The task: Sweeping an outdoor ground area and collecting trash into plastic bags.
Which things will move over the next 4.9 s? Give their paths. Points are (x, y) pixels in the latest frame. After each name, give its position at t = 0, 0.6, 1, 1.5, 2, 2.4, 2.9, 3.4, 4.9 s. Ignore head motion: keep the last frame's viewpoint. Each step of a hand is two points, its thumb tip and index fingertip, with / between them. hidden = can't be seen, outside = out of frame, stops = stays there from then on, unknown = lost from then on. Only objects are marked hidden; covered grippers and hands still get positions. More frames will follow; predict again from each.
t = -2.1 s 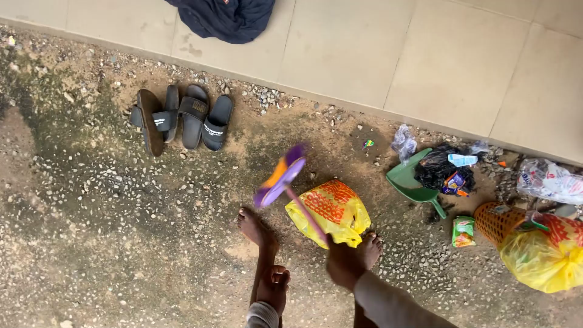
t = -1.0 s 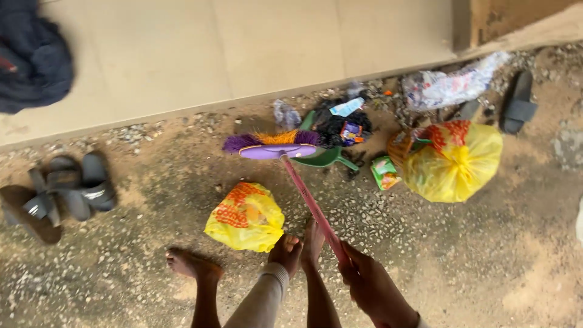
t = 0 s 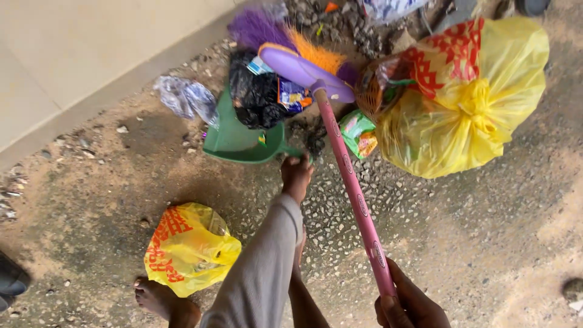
purple and orange broom with pink handle: (344, 164) (320, 177) (276, 249) (264, 212) (373, 226) (419, 239) (323, 266) (347, 236) (308, 263)
green dustpan: (242, 137) (231, 189) (227, 206) (222, 209) (223, 206) (231, 211) (231, 220) (236, 221) (223, 191)
crumpled black plastic bag: (255, 91) (255, 91) (246, 206) outside outside outside (256, 240) (278, 211) (244, 226)
purple and orange snack wrapper: (293, 95) (293, 95) (281, 184) (303, 236) stops
green snack packet: (359, 134) (359, 134) (359, 134) (359, 134) (359, 134) (368, 149) (287, 169) (271, 188) hidden
crumpled clear plastic sachet: (202, 103) (202, 103) (186, 166) (206, 228) (206, 228) (206, 228) (206, 228) (206, 228) (139, 269)
clear plastic sachet with blue print: (174, 95) (174, 95) (174, 95) (192, 119) hidden hidden hidden hidden hidden
left hand: (307, 153)/(304, 161) (242, 236)/(237, 234) (245, 243)/(242, 243) (246, 247)/(235, 244) (239, 248)/(229, 242) (235, 255)/(225, 245) (231, 252)/(225, 238) (233, 255)/(228, 242) (230, 237)/(226, 239)
right hand: (385, 300)/(384, 268) (337, 244)/(343, 217) (302, 315)/(308, 276) (288, 274)/(287, 255) outside/(431, 313) (442, 308)/(435, 296) (384, 324)/(384, 311) (363, 306)/(361, 293) (279, 247)/(282, 244)

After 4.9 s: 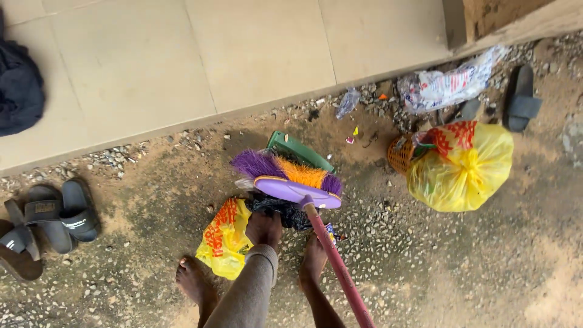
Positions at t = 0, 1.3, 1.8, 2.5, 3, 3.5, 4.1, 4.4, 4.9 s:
purple and orange broom with pink handle: (332, 253) (405, 285) (428, 263) (404, 284) (354, 242) (454, 193) (374, 137) (390, 124) (369, 134)
green dustpan: (296, 159) (276, 164) (262, 162) (284, 162) (312, 183) (245, 184) (220, 208) (247, 205) (208, 221)
crumpled black plastic bag: (284, 211) (263, 200) (259, 201) (279, 200) (293, 211) (252, 217) (230, 248) (253, 243) (219, 259)
green snack packet: hidden (254, 163) (245, 167) (281, 163) (250, 177) (223, 189) (196, 221) (222, 213) (184, 229)
light blue and white wrapper: hidden hidden hidden (270, 179) (242, 192) (217, 203) (193, 239) (221, 228) (182, 243)
crumpled clear plastic sachet: (244, 184) (224, 159) (209, 166) (242, 163) (214, 181) (191, 197) (165, 231) (196, 217) (159, 224)
left hand: (276, 213)/(270, 216) (241, 198)/(240, 199) (236, 205)/(237, 203) (282, 215)/(272, 207) (272, 221)/(258, 210) (241, 235)/(233, 235) (218, 274)/(214, 267) (242, 263)/(231, 251) (205, 279)/(192, 264)
right hand: (310, 233)/(310, 235) (325, 239)/(331, 236) (318, 240)/(322, 238) (331, 242)/(327, 244) (320, 217)/(313, 229) (321, 219)/(319, 236) (393, 172)/(398, 171) (394, 136)/(401, 126) (311, 219)/(314, 213)

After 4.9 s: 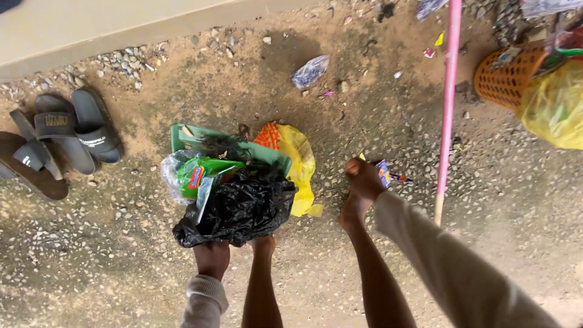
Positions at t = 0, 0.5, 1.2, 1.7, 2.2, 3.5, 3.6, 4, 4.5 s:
green dustpan: (230, 166) (249, 203) (318, 242) (331, 208) (287, 185) (263, 191) (260, 188) (260, 206) (261, 214)
open yellow plastic bag with red print: (290, 166) (290, 166) (282, 164) (283, 157) (282, 157) (265, 172) (265, 171) (269, 161) (265, 163)
crumpled black plastic bag: (241, 208) (239, 249) (293, 268) (311, 239) (281, 208) hidden hidden hidden hidden
green snack packet: (204, 175) (221, 210) (307, 234) (317, 203) (276, 177) hidden hidden hidden hidden
light blue and white wrapper: (203, 198) (214, 233) (302, 246) (312, 216) (270, 184) hidden hidden hidden hidden
crumpled clear plastic sachet: (174, 175) (189, 205) (296, 212) (301, 186) hidden hidden hidden hidden hidden
left hand: (226, 227)/(212, 211) (214, 258)/(208, 248) (270, 261)/(265, 250) (285, 236)/(278, 229) (261, 225)/(250, 225) (265, 232)/(265, 222) (266, 230)/(269, 223) (242, 244)/(245, 244) (246, 249)/(251, 248)
right hand: (345, 174)/(349, 167) (273, 222)/(277, 201) (311, 199)/(297, 170) (332, 150)/(348, 129) (341, 174)/(342, 173) (282, 199)/(281, 196) (272, 203)/(274, 207) (293, 155)/(292, 157) (298, 168)/(294, 168)

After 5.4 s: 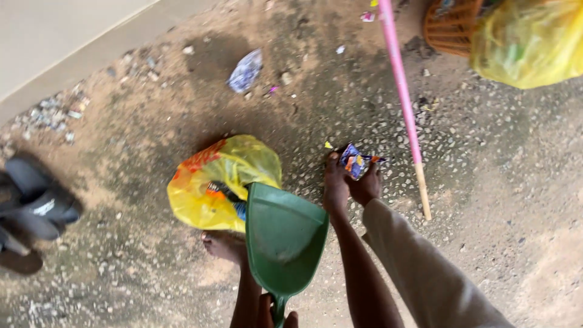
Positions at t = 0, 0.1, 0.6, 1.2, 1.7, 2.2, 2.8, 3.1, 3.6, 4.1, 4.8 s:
purple and orange broom with pink handle: (394, 50) (394, 50) (394, 50) (394, 50) (394, 50) (394, 50) (394, 50) (394, 50) (394, 50) (394, 50) outside
green dustpan: (284, 239) (294, 216) (305, 158) (271, 156) (136, 197) (155, 226) (159, 223) (186, 204) (226, 151) (258, 126) (280, 128)
purple and orange snack wrapper: (353, 161) (354, 163) (361, 165) (354, 149) (258, 181) (244, 177) (217, 200) stops
left hand: (290, 313)/(275, 295) (294, 288)/(274, 272) (309, 220)/(298, 210) (291, 220)/(283, 215) (198, 246)/(191, 251) (206, 269)/(200, 267) (210, 276)/(203, 271) (233, 269)/(223, 265) (276, 250)/(269, 250) (291, 213)/(290, 215) (302, 190)/(298, 195)
right hand: (346, 176)/(375, 160) (341, 177)/(372, 163) (350, 167)/(360, 171) (349, 151)/(347, 152) (271, 178)/(270, 166) (253, 190)/(259, 165) (289, 192)/(292, 169) (329, 191)/(343, 172) (405, 124)/(411, 103) (488, 94)/(435, 88) (377, 89)/(392, 70)

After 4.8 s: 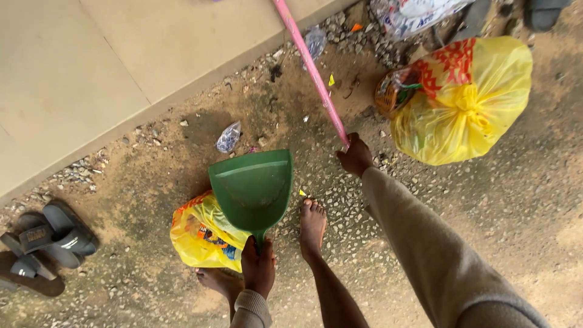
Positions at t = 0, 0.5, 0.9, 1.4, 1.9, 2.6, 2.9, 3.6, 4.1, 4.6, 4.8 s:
purple and orange broom with pink handle: (312, 68) (319, 141) (349, 204) (355, 159) (350, 166) (352, 206) (344, 158) (317, 217) (331, 193) (262, 227) (254, 210)
green dustpan: (253, 190) (243, 200) (249, 221) (241, 237) (241, 234) (249, 229) (257, 228) (256, 232) (256, 235) (253, 231) (248, 234)
clear plastic sachet with blue print: (229, 138) (229, 138) (229, 138) (229, 138) (229, 138) (229, 138) (229, 138) (229, 138) (229, 138) (246, 149) (252, 154)
left hand: (270, 240)/(267, 244) (261, 252)/(258, 255) (261, 273)/(256, 272) (251, 289)/(248, 290) (251, 289)/(246, 287) (259, 282)/(253, 281) (264, 283)/(259, 281) (263, 285)/(258, 285) (262, 287)/(256, 281) stops
right hand: (337, 151)/(350, 135) (358, 244)/(361, 242) (412, 312)/(414, 298) (387, 210)/(392, 217) (393, 234)/(395, 240) (402, 294)/(404, 297) (368, 199)/(374, 207) (370, 300)/(371, 298) (365, 251)/(367, 267) (318, 312)/(321, 304) (287, 267)/(295, 259)

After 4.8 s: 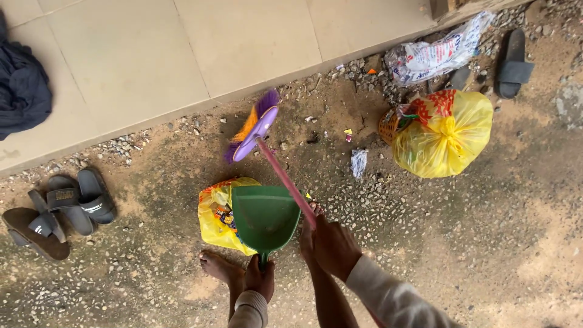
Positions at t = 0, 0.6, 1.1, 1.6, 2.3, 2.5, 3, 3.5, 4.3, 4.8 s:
purple and orange broom with pink handle: (288, 182) (368, 202) (374, 209) (356, 178) (327, 215) (348, 233) (365, 197) (368, 227) (300, 276) (354, 240)
green dustpan: (265, 218) (275, 218) (276, 218) (275, 225) (258, 255) (260, 258) (289, 240) (296, 217) (283, 231) (283, 224)
clear plastic sachet with blue print: (277, 154) (293, 164) (307, 193) (307, 193) (307, 193) (307, 193) (307, 193) (307, 193) (288, 235) (291, 223)
clear plastic sachet with blue print: (359, 163) (359, 163) (359, 163) (359, 163) (359, 163) (359, 163) (359, 163) (346, 176) (311, 215) (310, 216)
left hand: (272, 262)/(267, 260) (280, 263)/(274, 263) (281, 263)/(276, 262) (280, 271)/(276, 269) (261, 304)/(255, 306) (262, 306)/(257, 307) (281, 283)/(272, 266) (291, 249)/(285, 246) (274, 254)/(268, 252) (272, 255)/(266, 252)
right hand: (309, 230)/(315, 227) (406, 286)/(416, 271) (408, 280)/(411, 278) (372, 239)/(375, 236) (348, 280)/(353, 272) (371, 305)/(376, 296) (384, 245)/(382, 239) (400, 303)/(398, 290) (337, 245)/(330, 256) (335, 241)/(327, 249)

